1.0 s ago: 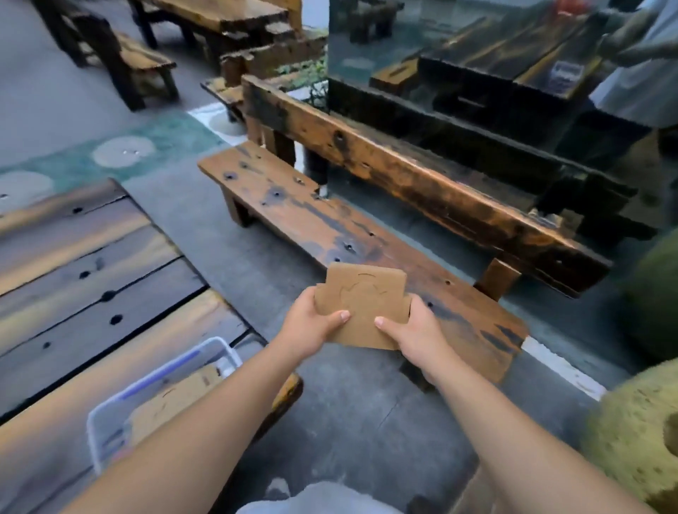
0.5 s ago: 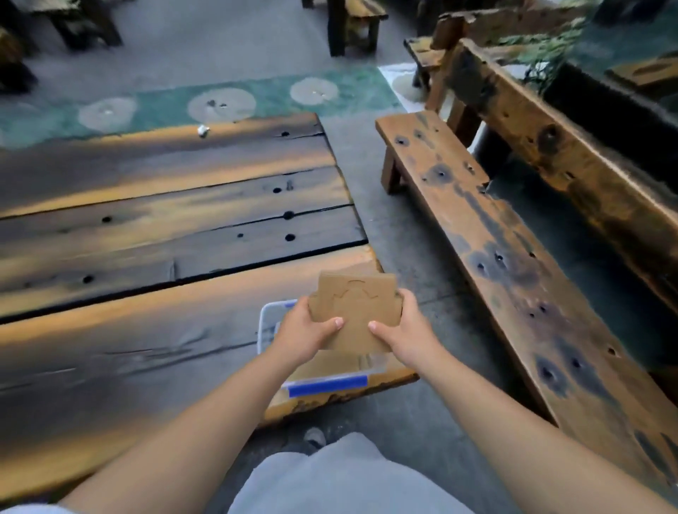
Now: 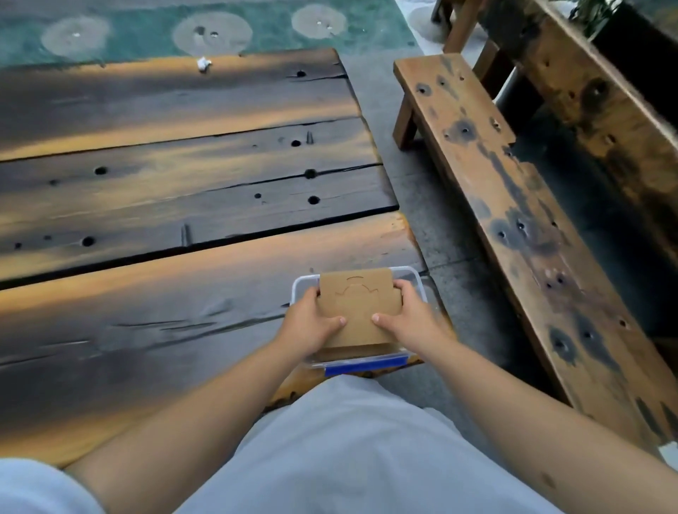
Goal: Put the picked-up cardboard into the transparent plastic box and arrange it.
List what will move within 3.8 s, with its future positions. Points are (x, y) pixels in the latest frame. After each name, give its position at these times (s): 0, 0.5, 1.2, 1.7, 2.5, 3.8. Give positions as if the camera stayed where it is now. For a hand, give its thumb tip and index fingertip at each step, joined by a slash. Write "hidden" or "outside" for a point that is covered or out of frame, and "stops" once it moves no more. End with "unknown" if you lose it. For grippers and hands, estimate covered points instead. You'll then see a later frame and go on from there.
brown cardboard stack: (359, 308) (361, 319) (361, 320) (362, 322) (366, 329) (370, 321)
left hand: (346, 315)/(324, 288) (349, 325)/(328, 303) (354, 317)/(324, 295) (352, 312)/(333, 305) (347, 293)/(342, 309) (352, 349)/(318, 300)
right hand: (369, 315)/(386, 284) (369, 325)/(385, 300) (368, 309)/(387, 288) (367, 314)/(377, 298) (370, 281)/(369, 297) (394, 334)/(399, 280)

